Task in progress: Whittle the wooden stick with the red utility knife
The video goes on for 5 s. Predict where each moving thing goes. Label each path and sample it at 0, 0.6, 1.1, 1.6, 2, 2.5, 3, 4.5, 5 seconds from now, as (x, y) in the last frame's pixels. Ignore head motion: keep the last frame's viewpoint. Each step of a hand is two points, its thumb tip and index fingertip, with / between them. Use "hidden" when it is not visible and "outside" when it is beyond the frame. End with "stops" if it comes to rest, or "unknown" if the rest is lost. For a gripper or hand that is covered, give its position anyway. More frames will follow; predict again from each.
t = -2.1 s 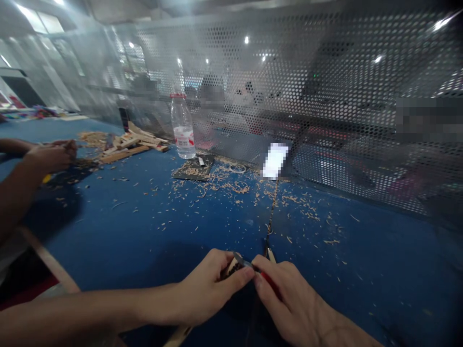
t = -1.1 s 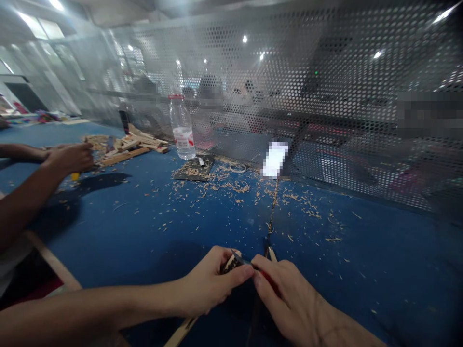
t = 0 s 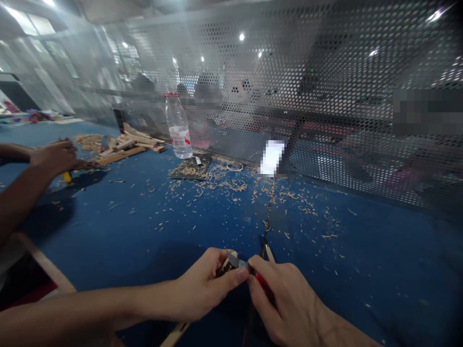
red utility knife: (261, 280) (262, 277) (262, 279) (263, 280) (263, 276) (276, 236) (276, 234) (258, 284) (257, 280)
flat carved wooden stick: (199, 301) (201, 301) (199, 300) (200, 301) (202, 300) (200, 300) (198, 302) (213, 282) (217, 276)
left hand: (247, 265)/(235, 273) (254, 264)/(236, 284) (255, 266)/(235, 281) (260, 267)/(235, 284) (256, 262)/(228, 286) (243, 247)/(240, 268) (243, 256)/(237, 263) (252, 274)/(237, 282) (250, 273)/(239, 280)
right hand: (247, 276)/(256, 295) (247, 271)/(256, 288) (251, 271)/(255, 293) (249, 277)/(257, 296) (250, 272)/(258, 289) (267, 228)/(269, 240) (268, 230)/(269, 235) (244, 285)/(251, 299) (248, 279)/(249, 292)

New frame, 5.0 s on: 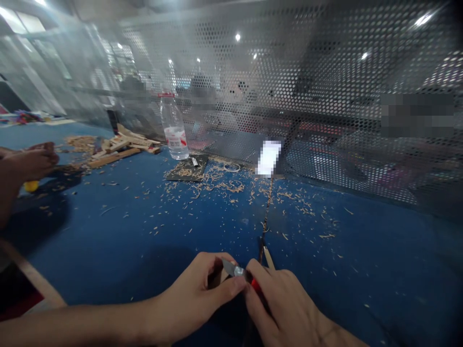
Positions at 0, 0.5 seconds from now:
flat carved wooden stick: (214, 281) (199, 299)

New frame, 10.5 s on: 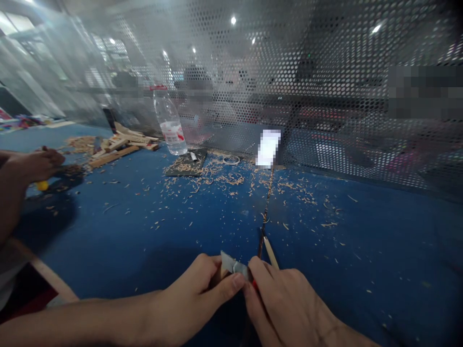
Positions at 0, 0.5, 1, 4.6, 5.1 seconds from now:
flat carved wooden stick: (218, 276) (220, 274) (221, 272) (188, 313) (189, 314)
right hand: (241, 280)/(241, 294) (243, 282)/(246, 300) (252, 272)/(245, 289) unknown

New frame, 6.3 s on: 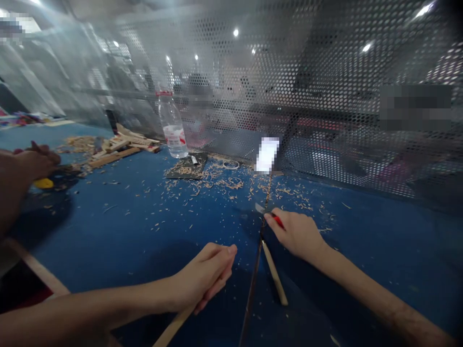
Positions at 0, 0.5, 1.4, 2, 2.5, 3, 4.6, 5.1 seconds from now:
red utility knife: (279, 222) (286, 212) (277, 217) (269, 228) (255, 274) (257, 269) (301, 231) (301, 231)
flat carved wooden stick: (193, 305) (200, 289) (189, 303) (189, 307) (195, 298) (194, 300) (213, 238) (211, 237)
thin wooden-handled carving tool: (273, 270) (273, 270) (273, 270) (273, 270) (273, 270) (273, 270) (278, 264) (277, 253)
left hand: (239, 240)/(224, 274) (235, 246)/(225, 273) (236, 277)/(230, 272) (242, 261)/(238, 281) (237, 269)/(233, 264) (240, 265)/(235, 266) (233, 235)/(235, 243) unknown
right hand: (269, 215)/(275, 225) (267, 176)/(272, 171) (275, 216)/(279, 215) (269, 223)/(269, 221) (252, 275)/(241, 275) (250, 264)/(252, 276) (265, 263)/(269, 271) (265, 248)/(271, 256)

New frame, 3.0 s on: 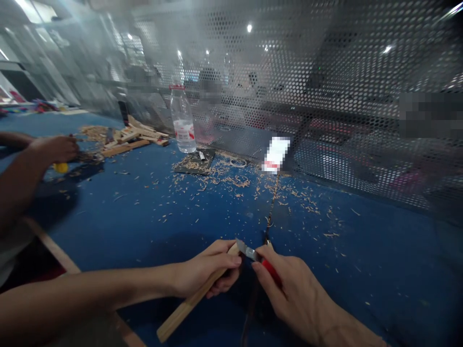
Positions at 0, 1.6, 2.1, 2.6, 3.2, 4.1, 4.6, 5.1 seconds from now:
red utility knife: (268, 266) (310, 233) (310, 233) (310, 233) (310, 233) (310, 233) (310, 233) (299, 224)
flat carved wooden stick: (200, 291) (219, 234) (218, 233) (218, 233) (216, 238) (220, 238) (218, 277) (227, 286)
thin wooden-handled carving tool: (270, 245) (284, 264) (283, 253) (283, 251) (282, 249) (284, 247) (281, 247) (282, 271)
left hand: (247, 261)/(240, 262) (239, 232)/(240, 240) unknown
right hand: (255, 261)/(256, 273) (269, 262)/(273, 270) (270, 247)/(275, 256) (271, 244)/(276, 257) (270, 243)/(272, 249) (268, 239)/(267, 246) (270, 243)/(268, 232) (291, 220)/(290, 224)

